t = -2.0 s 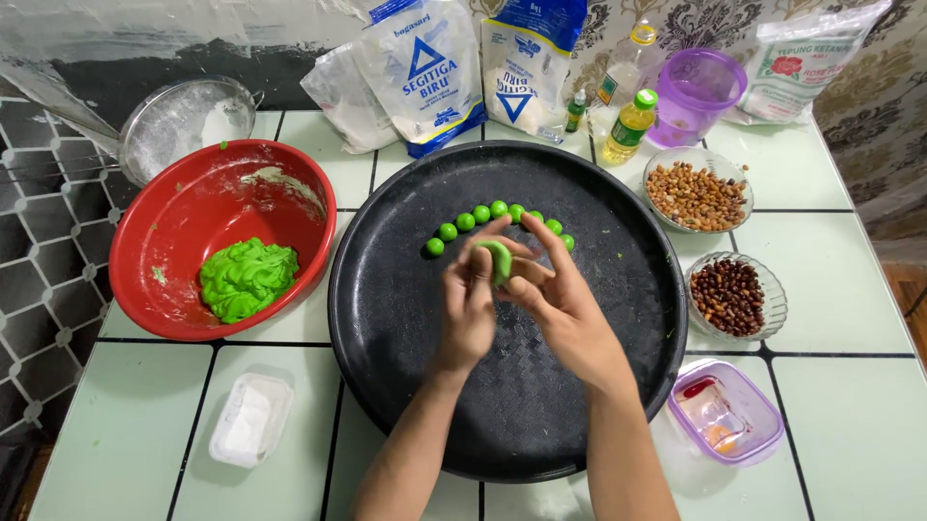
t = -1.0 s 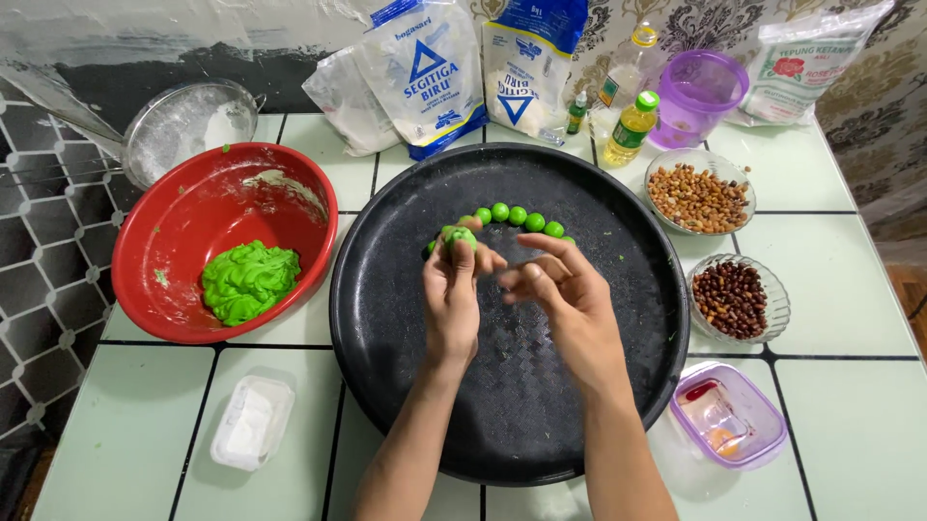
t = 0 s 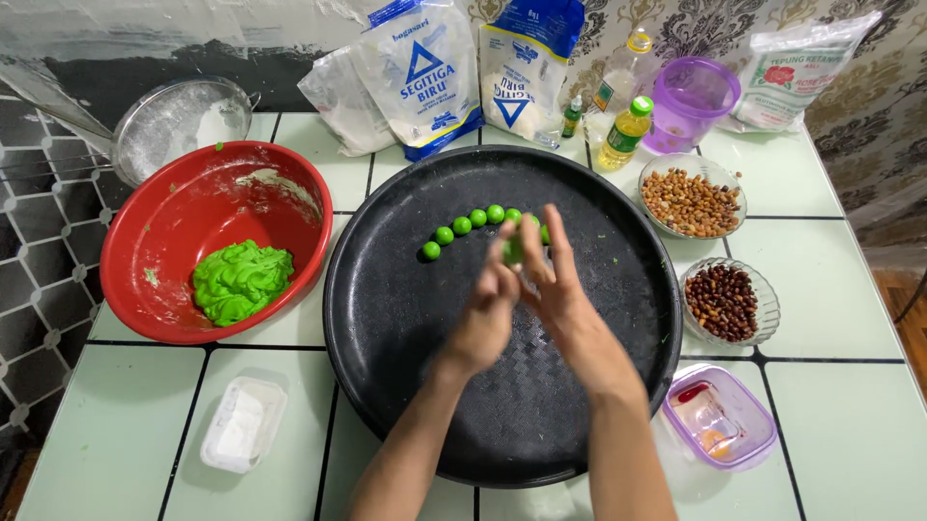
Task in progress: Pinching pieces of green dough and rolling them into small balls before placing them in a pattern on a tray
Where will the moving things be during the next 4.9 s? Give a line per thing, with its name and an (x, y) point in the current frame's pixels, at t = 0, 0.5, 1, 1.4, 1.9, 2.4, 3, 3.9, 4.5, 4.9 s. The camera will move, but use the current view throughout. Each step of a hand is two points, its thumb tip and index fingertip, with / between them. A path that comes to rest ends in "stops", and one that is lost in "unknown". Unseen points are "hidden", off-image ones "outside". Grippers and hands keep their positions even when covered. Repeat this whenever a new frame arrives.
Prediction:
small piece of green dough: (514, 250) (504, 261) (516, 274) (483, 247) (480, 266) (474, 263) (505, 264) (464, 243) (507, 271) (513, 275)
left hand: (508, 257)/(513, 213) (495, 269)/(522, 235) (485, 253)/(517, 241) (471, 237)/(493, 227) (450, 257)/(506, 265) (451, 249)/(495, 261) (494, 270)/(520, 259) (453, 239)/(469, 212) (489, 249)/(526, 265) (507, 240)/(514, 230)
right hand: (533, 287)/(547, 213) (497, 288)/(507, 225) (536, 276)/(543, 221) (551, 274)/(541, 222) (524, 269)/(498, 237) (514, 273)/(486, 246) (528, 264)/(501, 238) (497, 283)/(480, 238) (518, 278)/(525, 224) (501, 275)/(511, 215)

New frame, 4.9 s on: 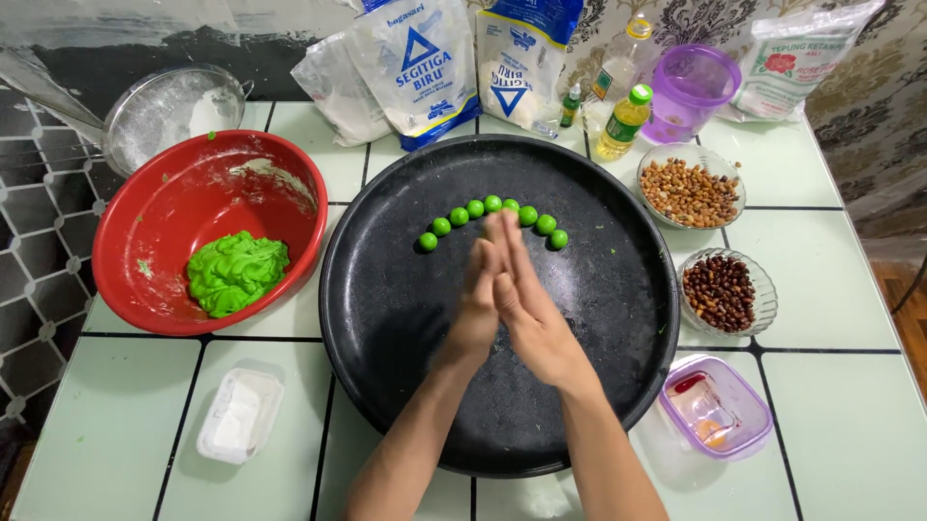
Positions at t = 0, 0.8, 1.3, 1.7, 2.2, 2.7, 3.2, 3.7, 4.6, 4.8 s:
small piece of green dough: (510, 266) (524, 273) (462, 253) (470, 239) (517, 257) (465, 258) (515, 242) (493, 258) (532, 259) (493, 257)
left hand: (504, 230)/(511, 221) (511, 257)/(525, 242) (455, 231)/(453, 200) (455, 240)/(474, 202) (477, 235)/(511, 220) (449, 235)/(483, 242) (477, 237)/(518, 217) (479, 252)/(519, 221) (511, 260)/(551, 240) (485, 244)/(513, 235)
right hand: (498, 265)/(508, 205) (514, 275)/(533, 209) (523, 263)/(509, 219) (503, 266)/(504, 218) (527, 258)/(546, 212) (518, 257)/(516, 214) (549, 244)/(549, 200) (505, 271)/(521, 210) (516, 275)/(584, 190) (549, 296)/(582, 202)

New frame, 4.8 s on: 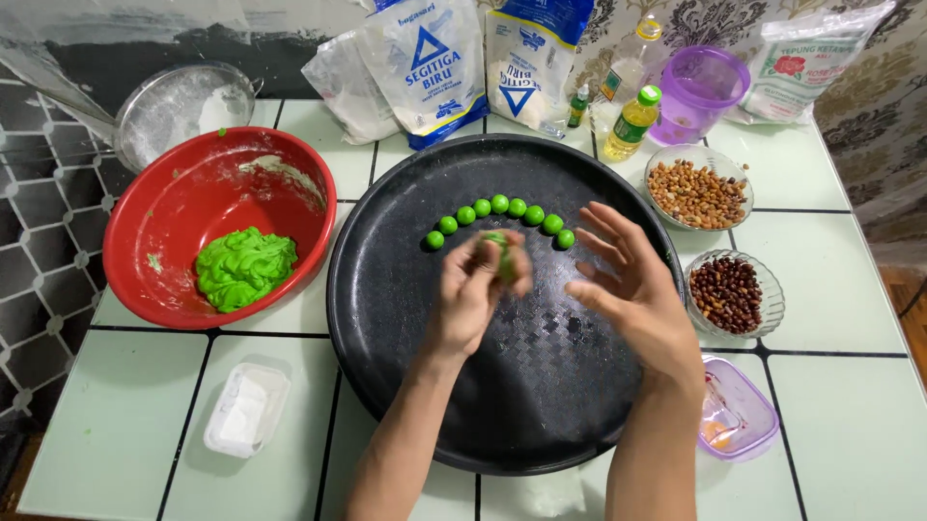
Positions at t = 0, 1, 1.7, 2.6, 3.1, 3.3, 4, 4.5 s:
small piece of green dough: (501, 256) (482, 246) (540, 232) (522, 233) (529, 250) (505, 256) (476, 244) (521, 241)
left hand: (494, 244)/(522, 235) (468, 234)/(503, 231) (503, 249)/(536, 220) (504, 244)/(519, 210) (518, 256)/(543, 223) (479, 232)/(506, 228) (456, 239)/(496, 238) (480, 227)/(526, 220)
right hand: (557, 296)/(592, 202) (530, 269)/(533, 213) (562, 252)/(560, 196) (523, 258)/(537, 203) (523, 266)/(538, 215) (535, 266)/(545, 216) (523, 266)/(522, 215) (544, 249)/(556, 202)

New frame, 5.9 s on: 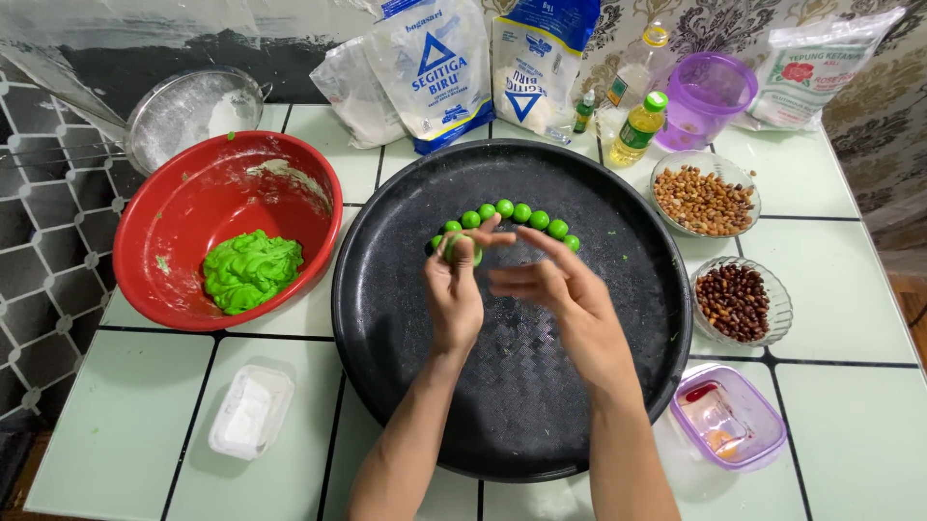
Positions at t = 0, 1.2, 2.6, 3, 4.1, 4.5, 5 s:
small piece of green dough: (463, 249) (516, 261) (527, 263) (463, 261) (487, 258) (521, 275) (474, 249)
left hand: (468, 234)/(495, 233) (516, 274)/(510, 206) (499, 245)/(531, 235) (453, 232)/(482, 238) (467, 245)/(512, 252) (507, 242)/(539, 263) (465, 238)/(498, 242)
right hand: (539, 266)/(513, 224) (520, 276)/(534, 220) (541, 272)/(562, 209) (531, 272)/(522, 224) (533, 278)/(548, 217) (517, 288)/(528, 229) (547, 266)/(534, 229)

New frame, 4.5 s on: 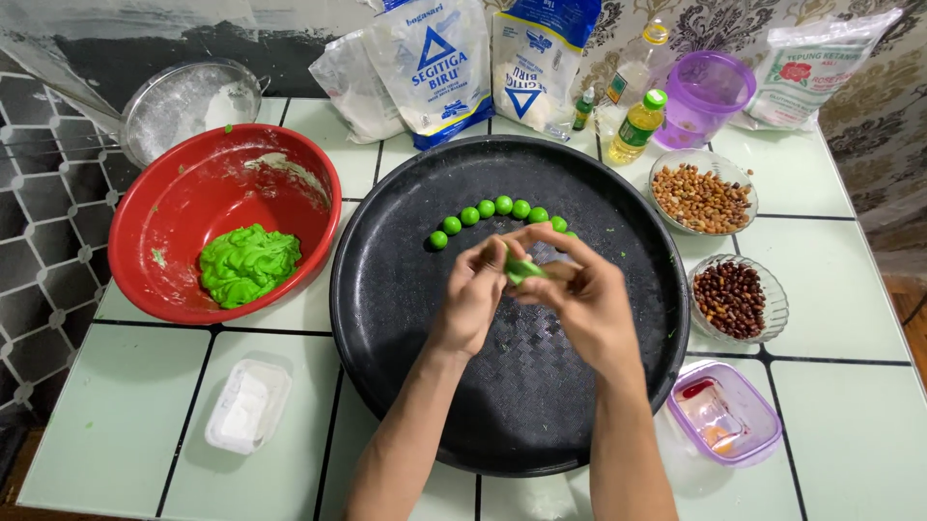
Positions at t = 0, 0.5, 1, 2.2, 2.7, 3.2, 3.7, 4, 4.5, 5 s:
small piece of green dough: (521, 271) (474, 245) (519, 250) (522, 240) (526, 259) (536, 240) (545, 261) (533, 246) (523, 258) (529, 249)
left hand: (507, 237)/(540, 259) (465, 234)/(498, 238) (480, 234)/(532, 251) (517, 248)/(523, 206) (484, 256)/(548, 230) (523, 241)/(530, 208) (522, 274)/(539, 218) (505, 253)/(547, 231) (510, 273)/(517, 193) (490, 240)/(521, 223)
right hand: (518, 284)/(528, 225) (548, 262)/(535, 225) (541, 263)/(555, 210) (533, 258)/(533, 209) (524, 270)/(549, 211) (557, 253)/(560, 197) (525, 277)/(541, 217) (572, 250)/(572, 200) (524, 271)/(531, 211) (556, 260)/(575, 204)

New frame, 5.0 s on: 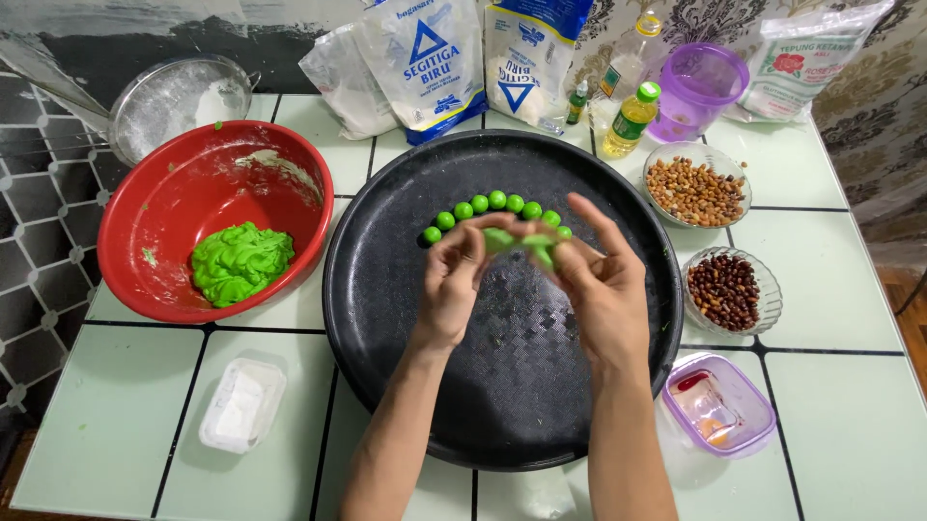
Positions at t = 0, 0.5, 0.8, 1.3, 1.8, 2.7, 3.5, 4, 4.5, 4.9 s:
small piece of green dough: (521, 243) (476, 237) (512, 256) (458, 234) hidden hidden (509, 293) (555, 300) (603, 308) (516, 261)
left hand: (482, 234)/(514, 217) (477, 230)/(496, 222) (501, 238)/(535, 237) (444, 223)/(478, 240) (586, 312)/(598, 250) (552, 376)/(563, 219) (459, 313)/(479, 199) (593, 397)/(595, 246) (604, 335)/(622, 248) (512, 247)/(534, 244)
right hand: (548, 253)/(568, 197) (526, 258)/(528, 211) (529, 265)/(535, 217) (538, 258)/(512, 220) (625, 232)/(607, 183) (564, 271)/(582, 217) (493, 310)/(528, 221) (616, 257)/(604, 205) (683, 276)/(700, 211) (568, 245)/(555, 206)

